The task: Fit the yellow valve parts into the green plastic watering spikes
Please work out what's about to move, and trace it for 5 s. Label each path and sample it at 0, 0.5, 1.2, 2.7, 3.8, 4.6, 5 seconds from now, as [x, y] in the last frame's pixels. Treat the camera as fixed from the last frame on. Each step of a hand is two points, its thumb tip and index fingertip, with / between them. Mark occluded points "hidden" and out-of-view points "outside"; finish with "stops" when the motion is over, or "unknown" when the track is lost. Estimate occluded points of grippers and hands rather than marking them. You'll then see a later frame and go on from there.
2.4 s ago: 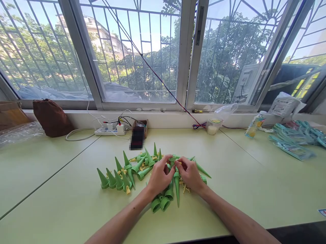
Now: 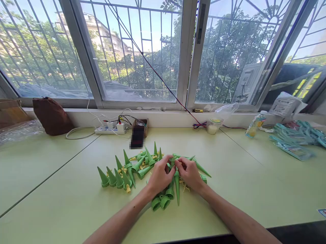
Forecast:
right hand: [175, 161]/[176, 168] [175, 162]/[175, 168] [175, 161]/[176, 169] [176, 161]/[177, 166] [176, 159]/[183, 170] stops

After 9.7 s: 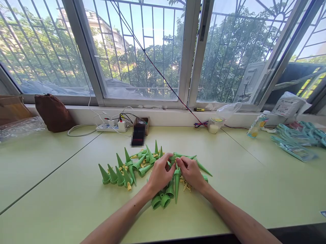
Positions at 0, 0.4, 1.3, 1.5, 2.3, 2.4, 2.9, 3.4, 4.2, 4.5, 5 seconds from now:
green plastic watering spike: [173, 159] [173, 158] [172, 159] [172, 160] [172, 159] [172, 159] [173, 159] [173, 159] [173, 159] [167, 153] [166, 152]
small yellow valve: [176, 161] [176, 161] [176, 161] [176, 162] [176, 161] [176, 162] [177, 162] [177, 162] [178, 161] [174, 155] [172, 153]
left hand: [175, 163]/[175, 159] [175, 163]/[175, 159] [175, 165]/[175, 161] [175, 165]/[175, 161] [175, 165]/[176, 161] [175, 165]/[176, 161] [175, 165]/[176, 160] [175, 163]/[175, 159] [175, 163]/[175, 158] [172, 157]/[169, 153] [171, 156]/[167, 151]
right hand: [177, 159]/[182, 169] [177, 158]/[183, 169] [176, 159]/[183, 170] [176, 159]/[183, 170] [176, 159]/[183, 169] [176, 159]/[183, 170] [178, 159]/[183, 169] [178, 158]/[180, 168] [180, 156]/[183, 168] [188, 151]/[187, 157] [186, 158]/[183, 157]

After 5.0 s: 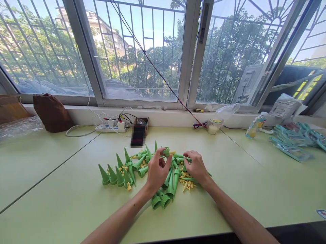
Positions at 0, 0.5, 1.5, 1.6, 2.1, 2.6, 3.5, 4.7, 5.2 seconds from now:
green plastic watering spike: [166, 152] [166, 154] [163, 150] [165, 150] [139, 152] [143, 155] [146, 163] stops
green plastic watering spike: [179, 156] [179, 156] [179, 156] [179, 156] [179, 156] [179, 156] [179, 156] [172, 143] [166, 158]
left hand: [171, 156]/[167, 151] [172, 157]/[168, 153] [168, 155]/[164, 147] [168, 155]/[166, 147] [141, 153]/[140, 148] [143, 155]/[144, 150] [175, 169]/[172, 174] [171, 162]/[170, 157] [172, 162]/[171, 154]
right hand: [185, 158]/[182, 157] [181, 163]/[179, 162] [180, 164]/[179, 166] [179, 164]/[178, 165] [178, 163]/[178, 166] [179, 163]/[179, 166] [181, 161]/[179, 161] [177, 148]/[173, 141] [176, 165]/[169, 157]

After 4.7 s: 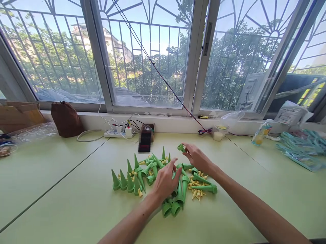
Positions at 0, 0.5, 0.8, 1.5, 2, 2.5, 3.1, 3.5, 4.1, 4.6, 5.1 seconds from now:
green plastic watering spike: [182, 148] [177, 163] [174, 162] [176, 165] [177, 165] [176, 165] [175, 164] [177, 166] [176, 167] [178, 167] [179, 166]
small yellow valve: hidden hidden hidden hidden [190, 175] [187, 166] [184, 166] [183, 166] [182, 167] stops
left hand: [180, 168]/[179, 163] [181, 167]/[180, 159] [179, 165]/[178, 158] [180, 165]/[179, 162] [181, 166]/[180, 163] [180, 165]/[179, 162] [181, 163]/[177, 164] [181, 163]/[179, 169] [181, 165]/[179, 171] [182, 167]/[176, 175] [182, 168]/[176, 175]
right hand: [184, 154]/[180, 146] [185, 170]/[179, 163] [190, 162]/[185, 158] [191, 176]/[190, 176] [190, 175]/[191, 178] [188, 168]/[188, 170] [186, 168]/[185, 171] [187, 168]/[183, 167] [187, 167]/[182, 169] [186, 167]/[182, 169] [186, 168]/[184, 172]

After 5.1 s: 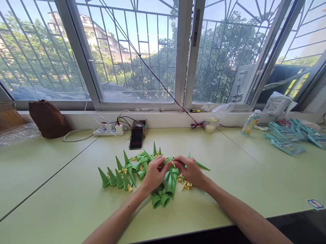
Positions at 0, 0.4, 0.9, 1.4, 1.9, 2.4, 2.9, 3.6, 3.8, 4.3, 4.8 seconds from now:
left hand: [172, 162]/[166, 170] [172, 162]/[167, 169] [170, 160]/[167, 165] [173, 166]/[170, 166] [174, 167]/[172, 168] [173, 165]/[170, 168] [173, 165]/[168, 170] [174, 167]/[172, 167] [174, 165]/[171, 166] [171, 159]/[166, 164] [172, 163]/[168, 165]
right hand: [175, 162]/[173, 166] [176, 161]/[175, 168] [173, 164]/[172, 165] [176, 162]/[180, 169] [176, 161]/[184, 169] [176, 162]/[173, 158] [176, 161]/[174, 163] [176, 161]/[182, 170] [176, 160]/[179, 169] [175, 163]/[172, 159] [175, 162]/[175, 164]

